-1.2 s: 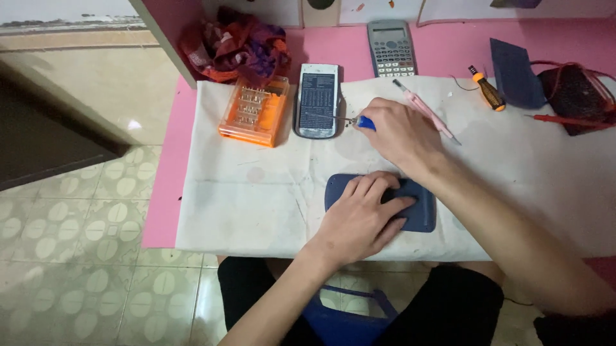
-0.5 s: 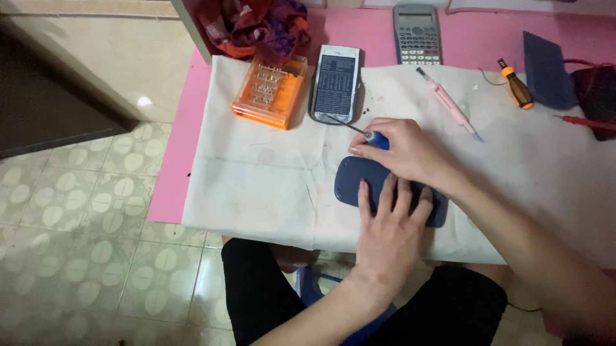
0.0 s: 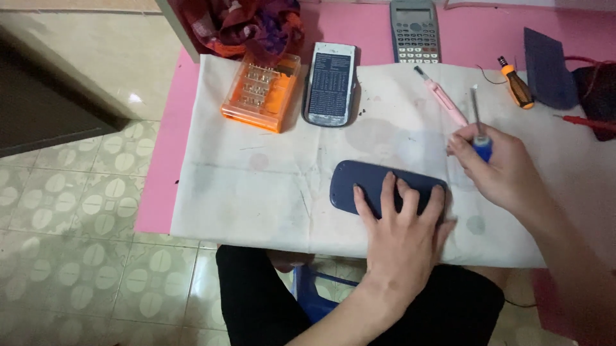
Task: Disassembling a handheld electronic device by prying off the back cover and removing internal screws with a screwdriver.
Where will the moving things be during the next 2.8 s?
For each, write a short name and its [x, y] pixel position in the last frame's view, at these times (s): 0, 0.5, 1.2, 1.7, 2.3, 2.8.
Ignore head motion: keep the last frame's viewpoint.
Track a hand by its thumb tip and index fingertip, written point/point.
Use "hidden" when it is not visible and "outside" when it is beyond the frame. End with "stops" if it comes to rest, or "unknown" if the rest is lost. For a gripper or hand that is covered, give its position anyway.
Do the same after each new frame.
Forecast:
blue-handled screwdriver: [480, 140] [481, 161] [451, 151] [405, 143] [397, 151] [394, 152]
dark blue calculator: [389, 195] [389, 195] [388, 213] stops
left hand: [452, 224]/[437, 189] [448, 226]/[435, 186] [415, 264]/[421, 242] [415, 246]/[407, 253] stops
right hand: [452, 139]/[452, 152] [460, 161]/[461, 163] [415, 166]/[417, 162] [379, 159]/[377, 157] [371, 159]/[370, 159] [370, 159]/[372, 157]

